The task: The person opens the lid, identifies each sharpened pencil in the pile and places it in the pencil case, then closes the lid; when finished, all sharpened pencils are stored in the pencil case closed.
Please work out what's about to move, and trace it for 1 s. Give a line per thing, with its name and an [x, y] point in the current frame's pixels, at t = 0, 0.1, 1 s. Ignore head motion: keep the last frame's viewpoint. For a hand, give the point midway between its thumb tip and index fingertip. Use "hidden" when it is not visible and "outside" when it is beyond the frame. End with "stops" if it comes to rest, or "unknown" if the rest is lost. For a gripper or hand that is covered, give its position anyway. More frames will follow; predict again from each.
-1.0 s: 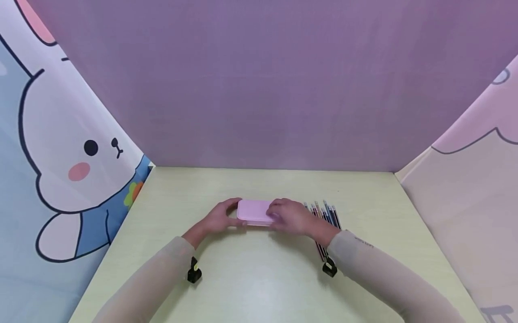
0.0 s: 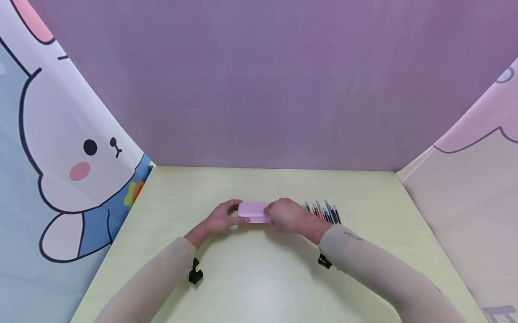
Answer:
right hand: [269, 220] [269, 220] [283, 216]

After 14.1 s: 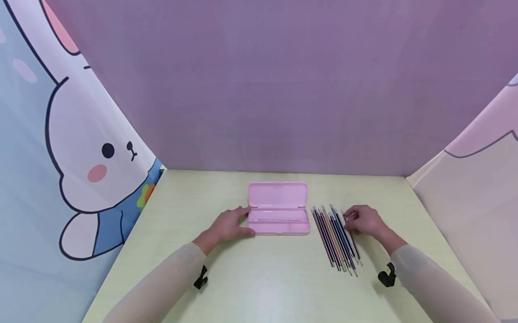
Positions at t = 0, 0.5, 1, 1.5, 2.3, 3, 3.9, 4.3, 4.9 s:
red striped pencil: [352, 237] [357, 234] [342, 212] [305, 202] [285, 209] [278, 217] stops
right hand: [344, 224] [345, 217] [329, 199] [291, 192] [271, 202] [265, 215] [266, 218] [270, 214] [301, 202]

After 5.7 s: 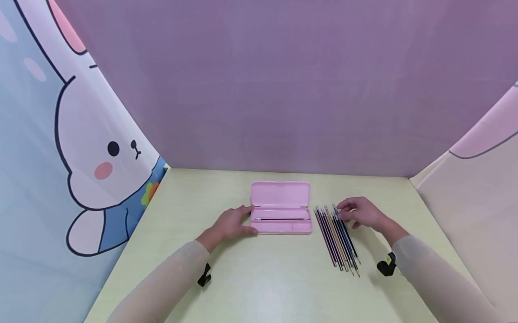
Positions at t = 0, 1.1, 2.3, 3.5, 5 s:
dark pencil with white eraser: [350, 237] [350, 236] [349, 224] [293, 200] [281, 217]
right hand: [337, 212] [343, 221] [340, 211] [281, 193] [270, 215]

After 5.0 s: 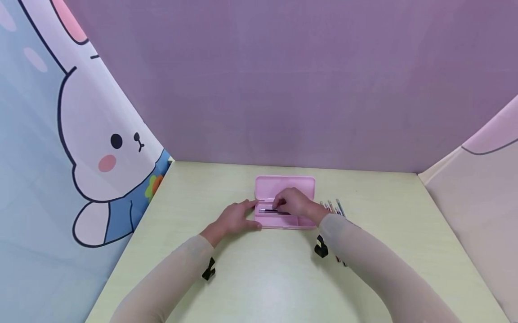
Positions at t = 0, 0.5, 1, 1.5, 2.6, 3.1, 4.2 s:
right hand: [274, 210] [274, 211] [276, 209] [297, 199] [347, 215] stops

